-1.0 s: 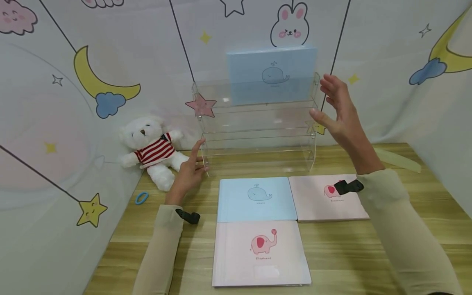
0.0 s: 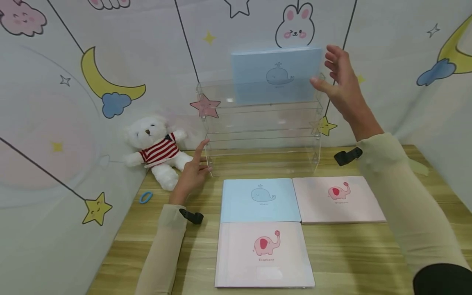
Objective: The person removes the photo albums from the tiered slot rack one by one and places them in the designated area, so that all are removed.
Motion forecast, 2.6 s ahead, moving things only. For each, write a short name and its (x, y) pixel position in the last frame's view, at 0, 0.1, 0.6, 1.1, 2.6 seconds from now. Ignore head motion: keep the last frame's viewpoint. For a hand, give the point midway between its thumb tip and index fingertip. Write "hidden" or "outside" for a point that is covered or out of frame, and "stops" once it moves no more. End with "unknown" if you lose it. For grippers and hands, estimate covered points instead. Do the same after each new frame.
right hand: (314, 64) (314, 63) (313, 57) (308, 56) (300, 56)

